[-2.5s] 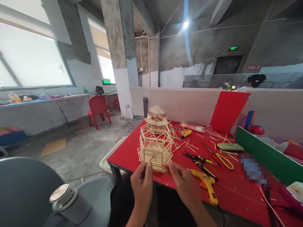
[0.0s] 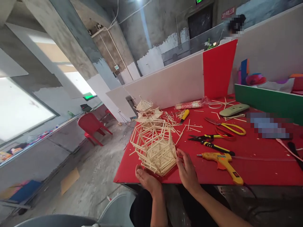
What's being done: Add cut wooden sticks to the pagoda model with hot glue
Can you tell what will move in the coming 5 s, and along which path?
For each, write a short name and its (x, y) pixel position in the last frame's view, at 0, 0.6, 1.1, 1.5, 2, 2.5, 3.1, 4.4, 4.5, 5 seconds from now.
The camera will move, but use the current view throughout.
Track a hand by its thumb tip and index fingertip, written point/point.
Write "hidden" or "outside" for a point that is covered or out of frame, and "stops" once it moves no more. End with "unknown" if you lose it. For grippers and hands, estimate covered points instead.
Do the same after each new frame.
thin wooden stick: hidden hidden hidden hidden hidden (175, 128) (151, 146) (151, 144) (151, 144) (157, 150)
left hand: (138, 170)/(139, 166) (144, 174)/(145, 170) (139, 169)/(141, 167) (146, 176)/(146, 170) (193, 167)/(196, 170) (165, 156)/(168, 158) (144, 148)/(148, 153) (144, 146)/(147, 150) (144, 145)/(147, 150) (156, 150)/(157, 151)
right hand: (178, 158)/(177, 151) (178, 159)/(176, 150) (177, 162)/(176, 153) (180, 157)/(175, 153) (186, 125)/(188, 123) (181, 124)/(179, 123) (161, 144)/(159, 143) (159, 141)/(157, 141) (159, 141)/(157, 141) (162, 151)/(160, 148)

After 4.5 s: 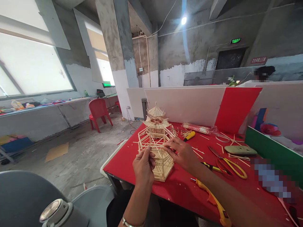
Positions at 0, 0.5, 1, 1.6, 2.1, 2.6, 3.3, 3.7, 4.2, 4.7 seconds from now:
thin wooden stick: (157, 147) (162, 154) (162, 150) (156, 147) (156, 147) (157, 146) (156, 146) (156, 147) (156, 148) (170, 163)
left hand: (153, 146)/(151, 151) (163, 153)/(162, 155) (155, 157)/(155, 155) (152, 145)/(152, 152) (151, 144)/(152, 151) (152, 144)/(152, 151) (152, 144)/(152, 151) (151, 144)/(152, 150) (152, 146)/(153, 152) (169, 166)/(173, 164)
right hand: (165, 148)/(162, 147) (166, 157)/(165, 154) (170, 149)/(168, 149) (161, 147)/(161, 146) (161, 148)/(161, 144) (163, 148)/(161, 144) (163, 148)/(161, 146) (163, 148)/(161, 146) (165, 149)/(163, 150) (173, 164)/(172, 165)

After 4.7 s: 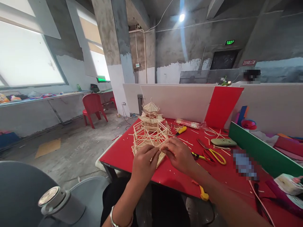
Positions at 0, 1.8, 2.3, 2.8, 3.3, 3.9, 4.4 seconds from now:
thin wooden stick: (160, 149) (175, 150) (174, 151) (172, 150) (173, 151) (178, 149) (179, 143)
black and yellow cutting snips: (199, 156) hidden (195, 183) (184, 172) (183, 167) (185, 163) hidden
left hand: (159, 151)/(163, 150) (174, 152)/(175, 153) (173, 153)/(174, 154) (170, 152)/(172, 155) (173, 151)/(178, 154) (178, 148)/(182, 149) (178, 145)/(182, 146)

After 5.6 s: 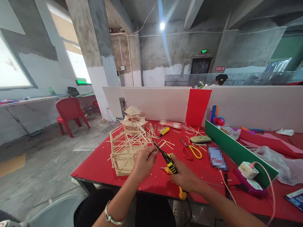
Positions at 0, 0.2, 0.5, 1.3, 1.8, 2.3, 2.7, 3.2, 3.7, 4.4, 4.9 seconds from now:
thin wooden stick: (156, 149) (155, 149) (154, 151) (154, 155) (144, 157) (122, 149) (116, 146) (119, 144) stops
black and yellow cutting snips: (169, 163) (169, 165) (170, 167) (175, 152) (178, 160) stops
left hand: (157, 151)/(156, 158) (156, 151)/(156, 157) (155, 153)/(154, 161) (155, 156)/(158, 156) (141, 157)/(140, 165) (120, 149)/(123, 154) (112, 146)/(111, 140) (115, 144)/(117, 143) (114, 145)/(117, 145) (114, 144)/(117, 143) (118, 147)/(121, 143)
right hand: (173, 178)/(168, 166) (174, 183)/(165, 166) (177, 187)/(164, 172) (179, 163)/(177, 156) (150, 157)/(148, 148) (124, 144)/(123, 143) (123, 144)/(123, 143) (123, 143)/(123, 143) (123, 144)/(123, 144) stops

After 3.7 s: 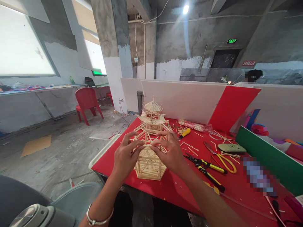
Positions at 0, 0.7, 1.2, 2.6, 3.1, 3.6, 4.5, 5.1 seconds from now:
thin wooden stick: (147, 146) (147, 146) (150, 149) (181, 175) (172, 197) outside outside outside
scissors with red and yellow handles: (221, 158) (221, 158) (221, 158) (223, 141) (184, 210) outside outside outside
left hand: (141, 145)/(144, 145) (142, 145)/(144, 143) (150, 151)/(152, 146) (187, 178)/(181, 172) (179, 206)/(171, 194) outside/(164, 222) outside outside
right hand: (152, 146)/(152, 145) (152, 146)/(152, 146) (154, 149)/(154, 148) (223, 148)/(226, 139) outside/(183, 197) outside/(169, 218) outside outside

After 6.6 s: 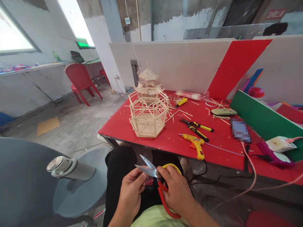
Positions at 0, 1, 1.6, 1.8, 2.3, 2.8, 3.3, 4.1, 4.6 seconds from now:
thin wooden stick: (144, 173) (146, 163) (144, 116) (146, 106) (141, 105) stops
scissors with red and yellow handles: (160, 178) (182, 150) (205, 118) (208, 119) stops
left hand: (150, 172)/(149, 169) (149, 160)/(148, 162) (143, 117)/(145, 112) (145, 107)/(145, 94) (140, 104)/(139, 94) (138, 104)/(138, 102) (139, 104)/(136, 107) stops
right hand: (166, 187)/(156, 169) (182, 151)/(181, 141) (201, 115)/(201, 113) (170, 107)/(169, 103) (142, 105)/(145, 106) (144, 105)/(146, 105) stops

